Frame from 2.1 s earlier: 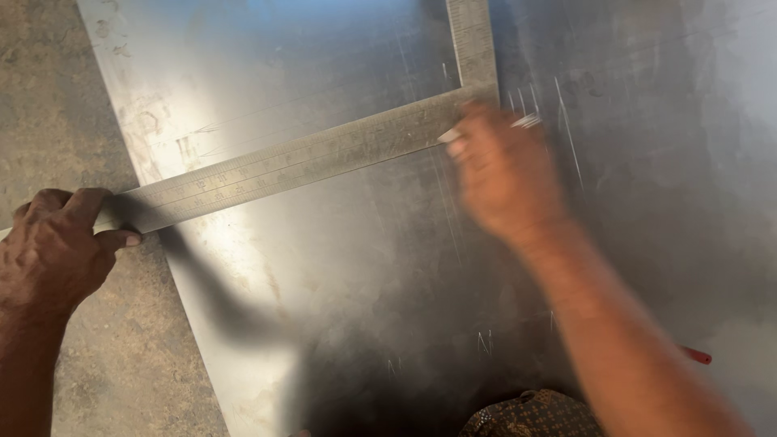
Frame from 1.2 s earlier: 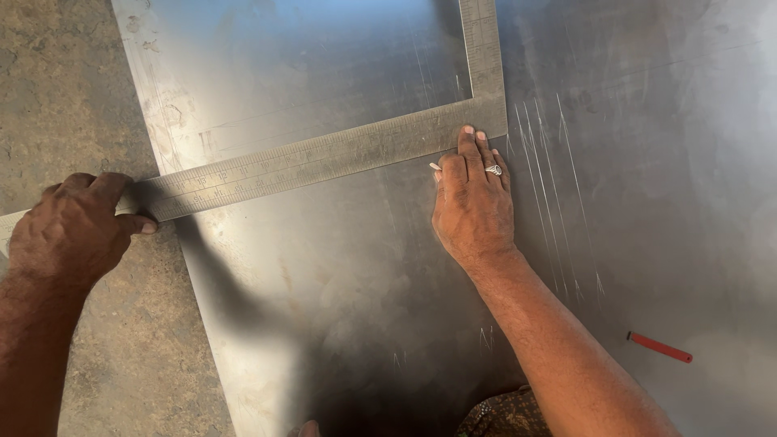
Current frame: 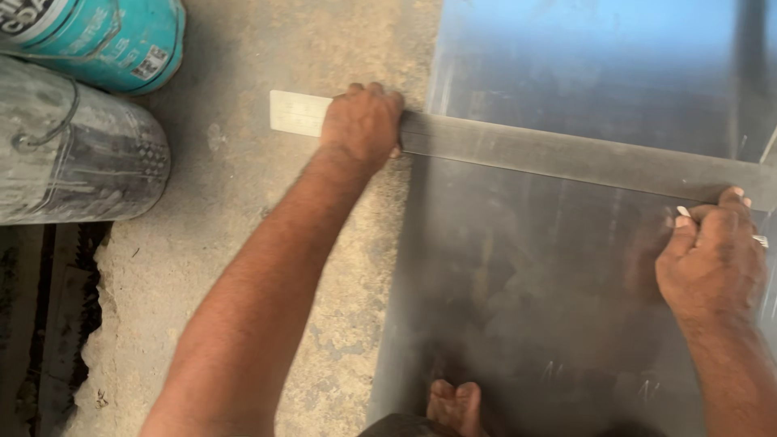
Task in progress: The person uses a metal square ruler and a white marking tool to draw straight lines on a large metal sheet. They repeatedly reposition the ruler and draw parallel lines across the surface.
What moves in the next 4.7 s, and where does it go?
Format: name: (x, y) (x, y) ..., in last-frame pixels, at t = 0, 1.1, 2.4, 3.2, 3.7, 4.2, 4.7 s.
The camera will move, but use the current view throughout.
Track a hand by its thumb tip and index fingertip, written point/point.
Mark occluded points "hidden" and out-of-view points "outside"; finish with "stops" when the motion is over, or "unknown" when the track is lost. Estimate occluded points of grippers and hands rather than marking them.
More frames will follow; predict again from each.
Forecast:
metal L-shaped square ruler: (552, 155) (519, 149) (562, 156) (589, 159) stops
white chalk marking stick: (684, 212) (660, 233) outside outside outside stops
left hand: (393, 141)/(382, 112) (397, 150)/(388, 116) (377, 152)/(365, 114) (389, 151)/(375, 104) (406, 149)/(400, 106) (409, 151)/(398, 110) (406, 154)/(392, 110)
right hand: (680, 221)/(692, 228) (646, 242)/(653, 223) outside outside outside outside outside

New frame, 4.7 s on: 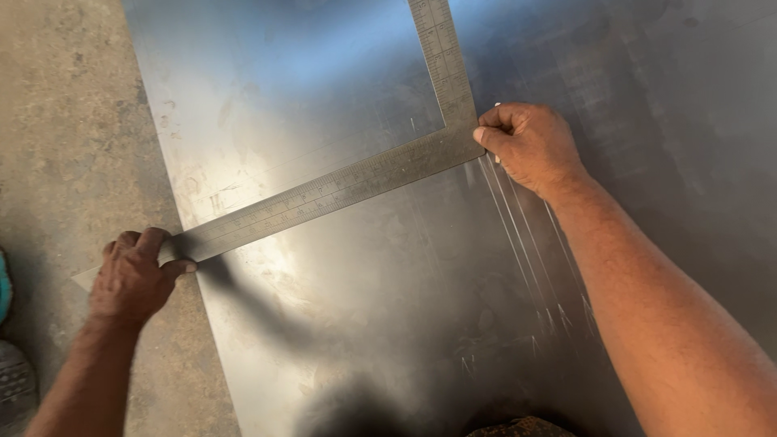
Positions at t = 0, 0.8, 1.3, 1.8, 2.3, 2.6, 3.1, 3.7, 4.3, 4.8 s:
metal L-shaped square ruler: (325, 194) (327, 193) (329, 195) (335, 194) (334, 195) (338, 194) (339, 192) (341, 193) (343, 194) (310, 204)
white chalk marking stick: (497, 134) (512, 132) (512, 131) (547, 129) (473, 165) (472, 165) (480, 185) (476, 163) (489, 120) (456, 124)
left hand: (196, 268)/(168, 240) (223, 255)/(213, 206) (229, 257)/(222, 205) (230, 256)/(225, 208) (230, 257)/(224, 210) (230, 257)/(224, 209) (231, 251)/(226, 208) (232, 252)/(226, 207) (230, 255)/(226, 209) (207, 270)/(190, 236)
right hand: (477, 133)/(480, 135) (491, 128)/(493, 134) (498, 127)/(494, 129) (544, 145)/(546, 132) (478, 177)/(478, 164) (480, 177)/(479, 168) (496, 189)/(489, 182) (484, 178)/(482, 166) (488, 122)/(484, 120) (461, 128)/(453, 128)

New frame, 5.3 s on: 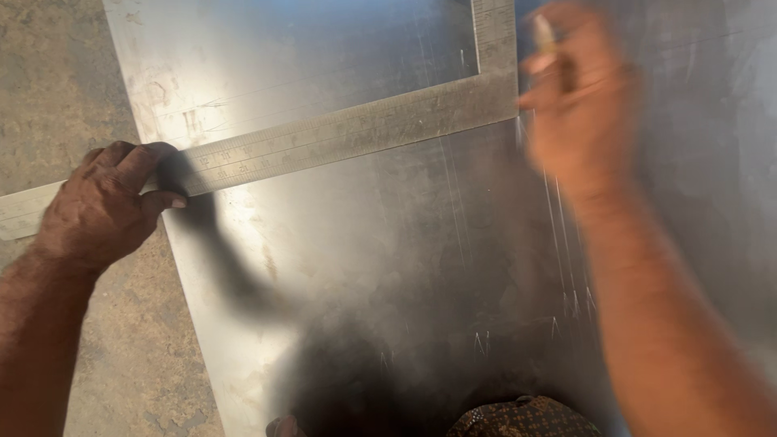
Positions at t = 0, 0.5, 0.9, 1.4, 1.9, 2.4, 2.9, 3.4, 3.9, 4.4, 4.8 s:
metal L-shaped square ruler: (325, 138) (252, 146) (344, 138) (350, 140) (326, 152) (305, 159) (304, 161) (305, 163) (307, 159) stops
white chalk marking stick: (545, 39) (295, 76) (433, 63) (464, 76) (262, 182) (241, 200) (241, 197) (241, 198) (235, 199) (238, 200) (229, 200)
left hand: (177, 199)/(163, 161) (105, 231)/(86, 198) (224, 195)/(209, 157) (168, 194)/(158, 167) (170, 185)/(161, 161) (176, 177)/(161, 157) (176, 175)/(159, 154) (173, 183)/(156, 160) stops
right hand: (538, 63)/(527, 34) (321, 119)/(306, 90) (432, 128)/(434, 93) (452, 135)/(462, 85) (263, 199)/(258, 157) (246, 211)/(247, 195) (246, 209)/(249, 195) (245, 208)/(249, 199) (240, 208)/(240, 194) (245, 209)/(244, 196) (231, 208)/(237, 196)

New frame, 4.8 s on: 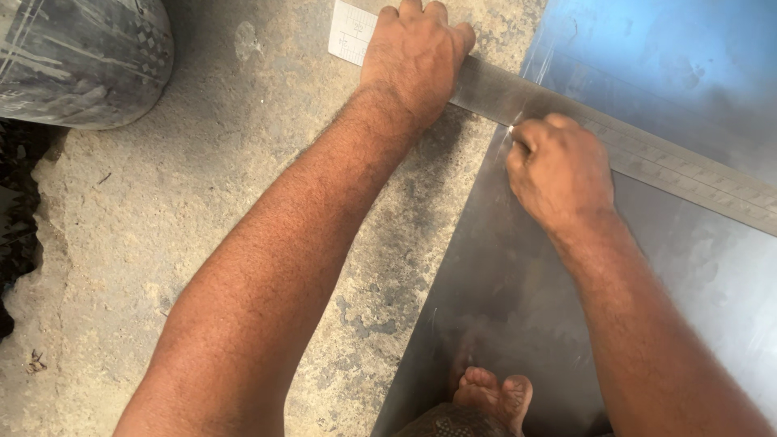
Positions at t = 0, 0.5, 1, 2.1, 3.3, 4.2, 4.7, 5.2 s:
metal L-shaped square ruler: (629, 148) (602, 139) (571, 140) (576, 144) (585, 144) (586, 146) (588, 144) (634, 146)
white chalk marking stick: (511, 131) (581, 257) (745, 268) (739, 224) (738, 225) (739, 224) (752, 238) outside
left hand: (435, 72)/(444, 39) (428, 68)/(444, 45) (413, 91)/(407, 53) (401, 91)/(390, 48) (411, 91)/(403, 54) (413, 89)/(405, 52) (417, 92)/(408, 51) (408, 98)/(405, 61)
right hand: (514, 141)/(516, 131) (593, 267)/(585, 248) (748, 276)/(745, 274) (737, 232)/(731, 239) (737, 239)/(728, 239) (740, 236)/(735, 237) (764, 251)/(765, 251) outside

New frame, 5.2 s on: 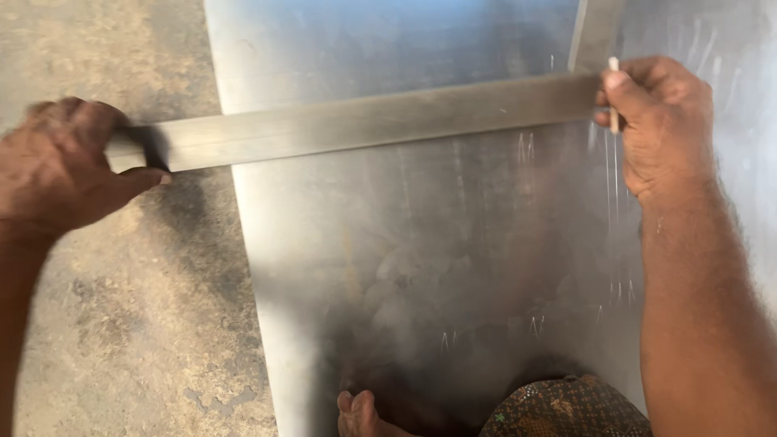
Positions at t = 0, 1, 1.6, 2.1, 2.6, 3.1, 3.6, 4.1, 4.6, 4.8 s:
metal L-shaped square ruler: (370, 119) (323, 129) (331, 128) (329, 129) (338, 124) (339, 123) (337, 125) (325, 127) (316, 127) (322, 125)
white chalk marking stick: (614, 95) (570, 102) (589, 153) (438, 154) (422, 161) (419, 151) (437, 146) (442, 171) (455, 146) (454, 145)
left hand: (160, 178)/(134, 149) (162, 172)/(125, 120) (151, 174)/(115, 135) (158, 175)/(118, 137) (148, 175)/(113, 138) (145, 176)/(108, 135) (151, 176)/(114, 128) (154, 172)/(117, 137) (154, 168)/(117, 141) (156, 162)/(121, 130)
right hand: (606, 72)/(604, 75) (565, 85)/(560, 84) (582, 162)/(586, 152) (424, 166)/(425, 165) (434, 168)/(439, 173) (434, 158)/(436, 157) (433, 157)/(435, 165) (431, 174)/(432, 177) (438, 163)/(440, 164) (429, 154)/(436, 161)

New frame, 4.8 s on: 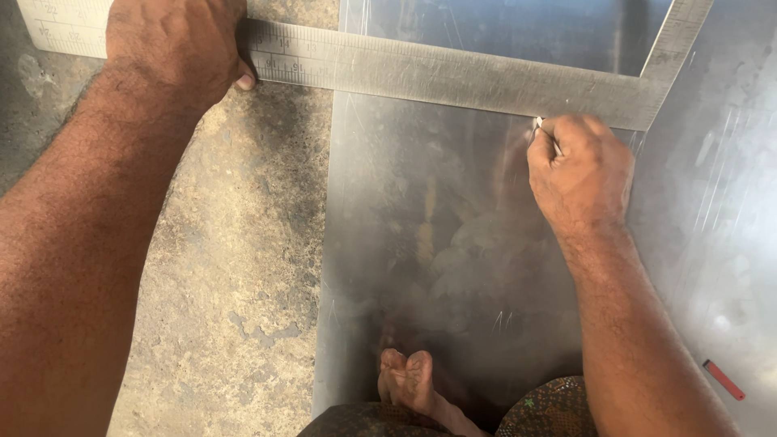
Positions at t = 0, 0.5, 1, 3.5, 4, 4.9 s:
metal L-shaped square ruler: (422, 73) (420, 74) (419, 76) (398, 77) (449, 245) outside
white chalk marking stick: (541, 127) (551, 128) (548, 127) outside stops
flat red scriber blade: (725, 380) (725, 380) (725, 380) (723, 378) outside outside
left hand: (244, 71)/(213, 25) (246, 81)/(215, 28) (242, 81)/(210, 24) (211, 101)/(161, 34) (199, 425)/(106, 419) outside
right hand: (540, 127)/(545, 137) (554, 137)/(553, 135) (554, 136)/(553, 137) (724, 395)/(728, 392) (773, 407)/outside outside

